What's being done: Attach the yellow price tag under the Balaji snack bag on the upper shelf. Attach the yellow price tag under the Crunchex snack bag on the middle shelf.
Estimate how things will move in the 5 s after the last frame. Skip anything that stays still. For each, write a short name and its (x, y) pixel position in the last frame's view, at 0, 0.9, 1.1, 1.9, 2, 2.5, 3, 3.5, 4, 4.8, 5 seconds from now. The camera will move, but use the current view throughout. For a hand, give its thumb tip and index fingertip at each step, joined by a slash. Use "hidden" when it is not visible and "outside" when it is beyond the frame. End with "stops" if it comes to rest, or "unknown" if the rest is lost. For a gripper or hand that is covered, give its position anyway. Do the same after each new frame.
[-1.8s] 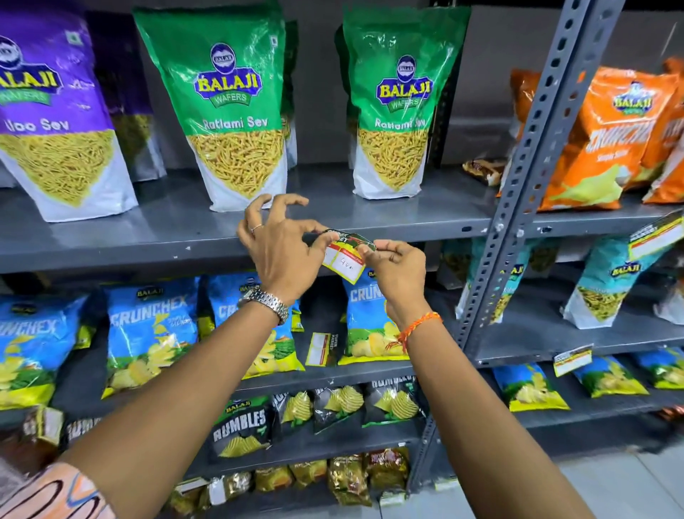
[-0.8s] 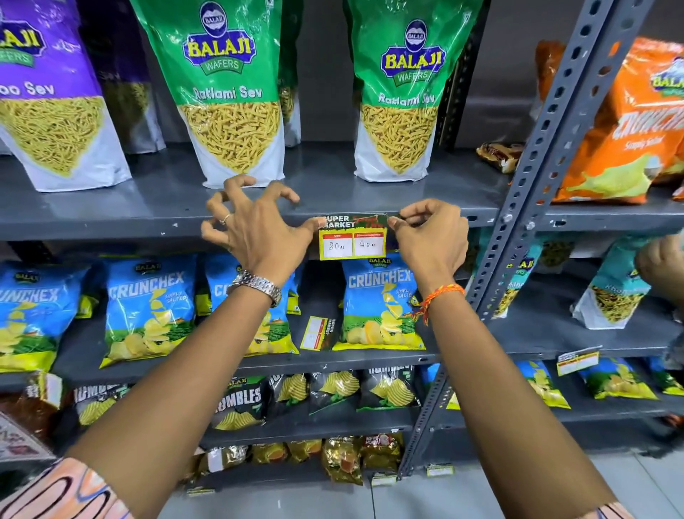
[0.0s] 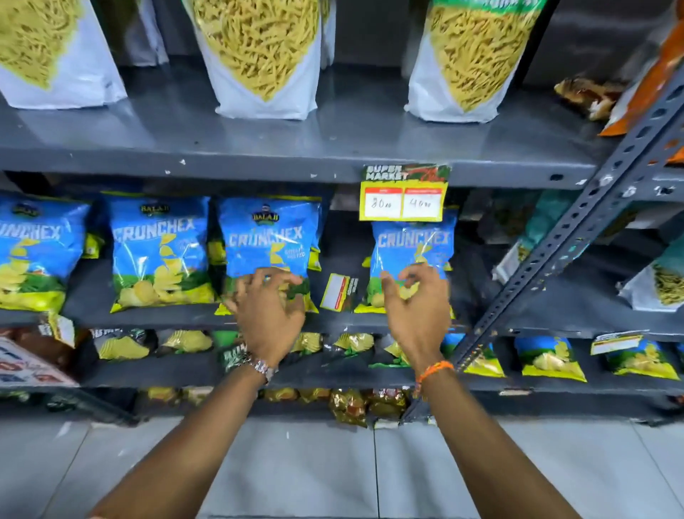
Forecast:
yellow supermarket price tag: (340, 292) (336, 293) (336, 292) (357, 274) (357, 285) (361, 323) (358, 355) (351, 339) stops
left hand: (297, 298)/(297, 283) (327, 337)/(329, 311) (317, 314)/(319, 297) (338, 276)/(338, 263) (343, 270)/(342, 253) (351, 296)/(348, 291) (349, 338)/(335, 336) (341, 328)/(331, 325) (298, 342)/(305, 324) (270, 354)/(276, 326) (195, 346)/(203, 326)
right hand: (390, 270)/(401, 282) (345, 284)/(345, 275) (355, 271)/(350, 266) (389, 277)/(389, 282) (386, 277)/(388, 284) (376, 306)/(381, 306) (366, 341)/(384, 345) (360, 329)/(374, 333) (371, 330)/(383, 325) (362, 314)/(361, 326) (292, 296)/(294, 306)

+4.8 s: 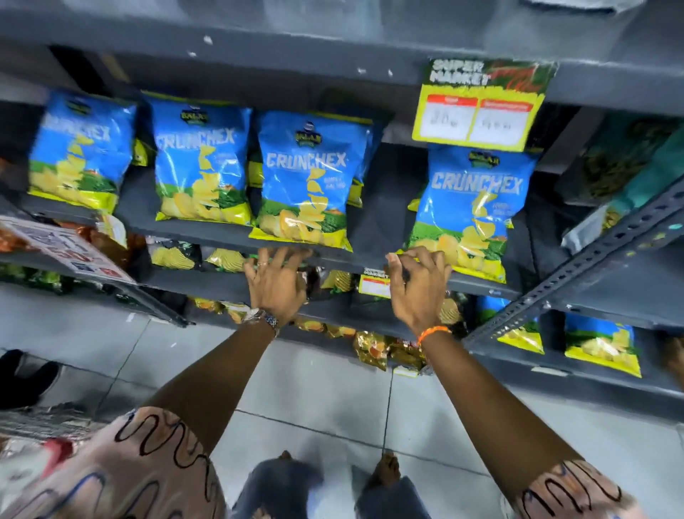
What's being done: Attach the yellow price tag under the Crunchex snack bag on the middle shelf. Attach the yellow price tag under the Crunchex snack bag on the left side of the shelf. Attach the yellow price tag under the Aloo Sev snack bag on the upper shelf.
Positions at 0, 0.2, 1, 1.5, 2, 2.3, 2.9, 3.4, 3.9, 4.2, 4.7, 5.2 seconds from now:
yellow supermarket price tag: (111, 228) (111, 228) (95, 229) (80, 229) (57, 230) (47, 226) (21, 222) outside stops
left hand: (296, 283)/(305, 256) (224, 262)/(233, 245) (96, 238)/(108, 240) (87, 233)/(94, 234) (76, 224)/(70, 223) (76, 222)/(72, 220) (49, 225)/(67, 210) (42, 232)/(66, 203) outside outside outside outside
right hand: (396, 256)/(394, 270) (322, 225)/(324, 237) (81, 212)/(100, 208) (96, 215)/(105, 215) (105, 225)/(118, 225) (105, 226)/(121, 225) (94, 228)/(109, 219) (86, 202)/(102, 205) outside outside outside outside

